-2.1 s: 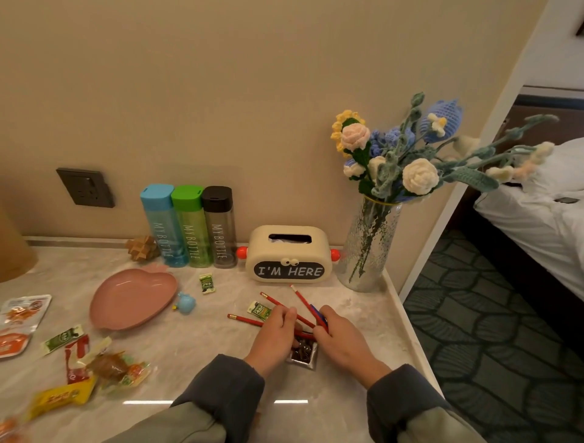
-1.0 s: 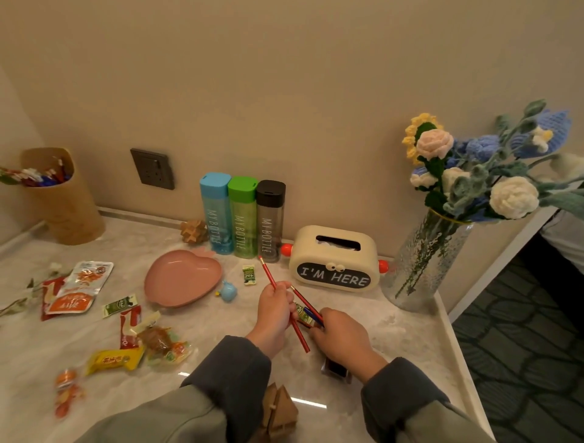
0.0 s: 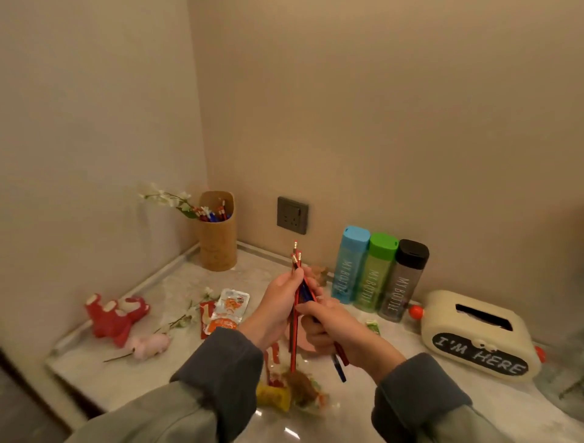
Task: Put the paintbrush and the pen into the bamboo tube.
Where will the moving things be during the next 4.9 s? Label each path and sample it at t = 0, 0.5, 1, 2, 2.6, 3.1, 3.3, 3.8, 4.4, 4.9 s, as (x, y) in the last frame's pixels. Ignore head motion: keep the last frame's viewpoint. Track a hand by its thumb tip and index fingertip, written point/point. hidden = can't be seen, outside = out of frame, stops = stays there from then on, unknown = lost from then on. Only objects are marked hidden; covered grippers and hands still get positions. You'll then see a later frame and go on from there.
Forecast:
red pencil: (295, 306) (198, 212) (187, 146) (219, 180) (236, 196) stops
red pencil: (318, 307) (204, 216) (193, 156) hidden hidden hidden hidden hidden hidden hidden
red pencil: (315, 306) (191, 213) (177, 153) hidden hidden hidden hidden hidden hidden hidden
blue pen: (319, 324) (224, 240) (219, 162) hidden hidden hidden hidden hidden hidden hidden
white flower sprig: (182, 319) (182, 319) (182, 319) (182, 319) (182, 319) (182, 319) (191, 311) (201, 245) (223, 174) (235, 131)
left hand: (300, 268)/(314, 273) (199, 188)/(210, 187) (188, 136)/(197, 133) (219, 190)/(226, 180) (197, 222)/(199, 206) (182, 317)/(186, 302) (175, 318)/(180, 314) (197, 257)/(199, 253) (218, 193)/(224, 185) (235, 137)/(233, 127)
right hand: (297, 307)/(296, 304) (220, 224)/(214, 227) (215, 155)/(220, 147) (229, 201)/(231, 194) (218, 238)/(220, 230) (197, 294)/(197, 291) (199, 299)/(199, 296) (200, 271)/(195, 269) (217, 196)/(215, 192) (231, 147)/(234, 146)

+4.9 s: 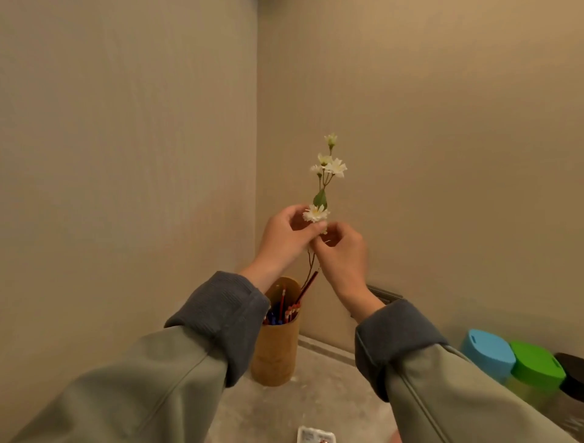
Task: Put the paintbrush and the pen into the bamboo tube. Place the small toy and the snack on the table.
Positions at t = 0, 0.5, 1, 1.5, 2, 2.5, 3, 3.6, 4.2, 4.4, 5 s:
white flower sprig: (318, 210) (299, 239) (308, 275) (288, 272) stops
bamboo tube: (276, 340) (276, 340) (276, 340) (276, 340) (271, 324) (268, 323) stops
red bear toy: outside outside outside outside outside outside outside outside outside outside (322, 359)
small pink figurine: outside outside outside outside outside outside outside outside outside (334, 426) (353, 349)
left hand: (324, 221)/(314, 205) (301, 248)/(299, 239) (293, 276)/(293, 252) (273, 362)/(264, 348) (269, 311)/(247, 312) (268, 311)/(242, 315) (239, 367)/(229, 363) outside (230, 439)/(258, 428) (280, 401)/(304, 393) (324, 391)/(335, 341)
right hand: (313, 231)/(315, 230) (320, 263)/(318, 250) (306, 313)/(295, 289) (286, 346)/(305, 316) (275, 346)/(279, 314) (264, 350)/(278, 317) (247, 382)/(261, 347) outside outside (306, 419)/(311, 416) (329, 346)/(336, 344)

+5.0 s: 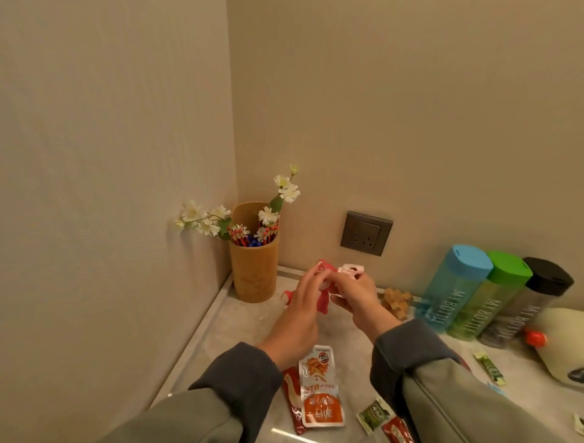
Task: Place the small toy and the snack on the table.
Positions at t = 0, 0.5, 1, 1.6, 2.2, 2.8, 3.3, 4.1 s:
red bear toy: (321, 285) (308, 292) (295, 285) (293, 279) stops
small pink figurine: (349, 273) (332, 284) (321, 273) (323, 281) (330, 311) (324, 292) (321, 285) (320, 286)
left hand: (324, 313)/(333, 268) (308, 305)/(294, 267) (304, 308)/(298, 298) (300, 300)/(290, 280) (311, 319)/(319, 291) (312, 311)/(311, 289) (312, 308)/(309, 285) (370, 335)/(371, 314)
right hand: (324, 273)/(330, 272) (305, 295)/(317, 285) (295, 282)/(302, 274) (311, 294)/(315, 288) (324, 315)/(320, 312) (319, 303)/(316, 295) (316, 294)/(316, 287) (385, 330)/(384, 314)

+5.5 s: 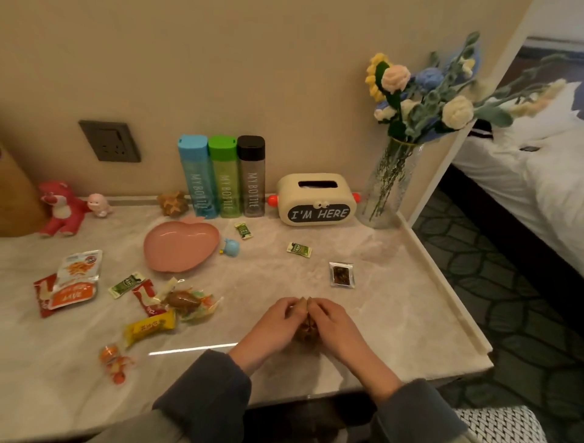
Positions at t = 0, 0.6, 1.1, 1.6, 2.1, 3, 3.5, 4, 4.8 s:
faceted wooden puzzle ball: (307, 324) (174, 241) (120, 213) (127, 201) (135, 204) stops
white and orange snack pouch: (77, 279) (77, 279) (77, 279) (77, 279) (77, 279) (83, 257) (107, 217) (155, 237) (139, 235)
small green candy packet: (126, 284) (126, 284) (126, 284) (126, 284) (126, 284) (113, 292) (135, 257) (188, 236) (180, 238)
red Dove chocolate packet: (149, 298) (149, 298) (149, 298) (149, 298) (149, 298) (149, 298) (149, 298) (149, 298) (154, 315)
left hand: (308, 299)/(302, 297) (179, 242)/(165, 231) (117, 210)/(112, 208) (121, 209)/(130, 202) (116, 215)/(121, 204) (90, 278)/(81, 249) (111, 231)/(116, 219) (165, 243)/(161, 232) (160, 313)/(158, 298)
right hand: (308, 302)/(298, 309) (190, 227)/(177, 231) (124, 203)/(128, 204) (129, 198)/(116, 194) (134, 211)/(134, 200) (124, 285)/(120, 281) (139, 261)/(136, 262) (197, 235)/(192, 222) (165, 300)/(170, 276)

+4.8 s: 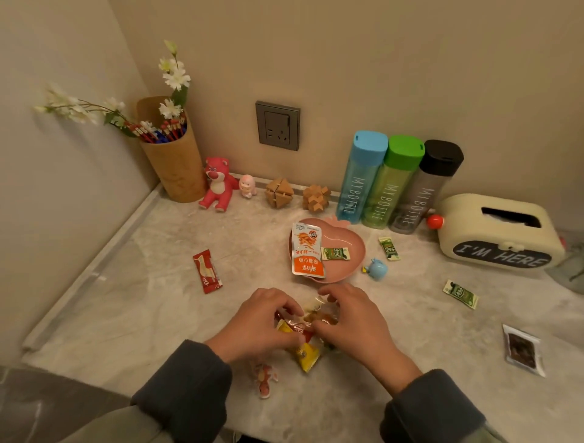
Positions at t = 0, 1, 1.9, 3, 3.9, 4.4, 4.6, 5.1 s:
yellow snack bar: (302, 347) (318, 264) (330, 259) stops
brown snack in clear wrapper: (320, 319) (335, 228) (315, 231) (333, 231) stops
red Dove chocolate packet: (294, 326) (290, 319) (290, 319) (256, 269) (320, 228) (304, 244) (309, 245) (309, 245)
red Dove chocolate packet: (207, 271) (207, 271) (207, 271) (219, 266) (301, 242) (297, 244) (302, 245) (302, 245)
left hand: (309, 335)/(305, 314) (320, 266)/(324, 246) (298, 250)/(303, 231) (225, 273)/(215, 255) (299, 229)/(296, 213) (285, 239)/(291, 227) (281, 259)/(284, 248) (275, 332)/(277, 322)
right hand: (311, 318)/(314, 289) (328, 234)/(337, 198) (311, 232)/(305, 220) (250, 266)/(252, 254) (312, 229)/(314, 222) (303, 233)/(302, 227) (301, 252)/(296, 246) (284, 312)/(275, 308)

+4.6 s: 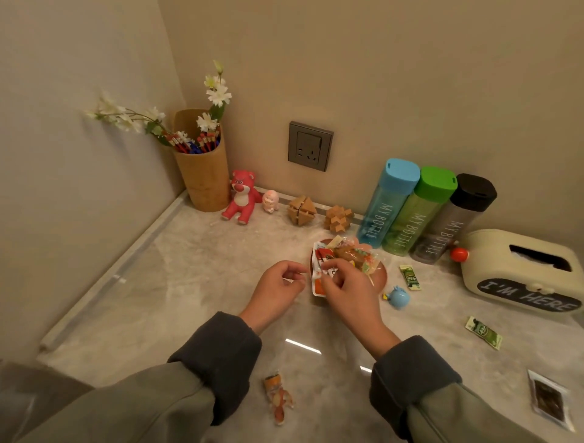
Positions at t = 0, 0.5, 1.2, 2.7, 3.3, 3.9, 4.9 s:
small orange figurine: (277, 397) (277, 397) (290, 384) (439, 274) (529, 286) (531, 230) (505, 227)
small round blue toy: (399, 297) (399, 297) (399, 297) (479, 298) outside outside (566, 245)
left hand: (303, 278)/(307, 268) (294, 355)/(296, 344) (298, 377)/(295, 362) (447, 278)/(450, 284) (537, 291)/(546, 297) (536, 233)/(535, 230) (517, 235)/(505, 220)
right hand: (324, 274)/(319, 267) (303, 334)/(294, 329) (318, 372)/(312, 359) (482, 296)/(463, 276) (565, 315)/(550, 309) (582, 256)/outside (556, 254)/(577, 235)

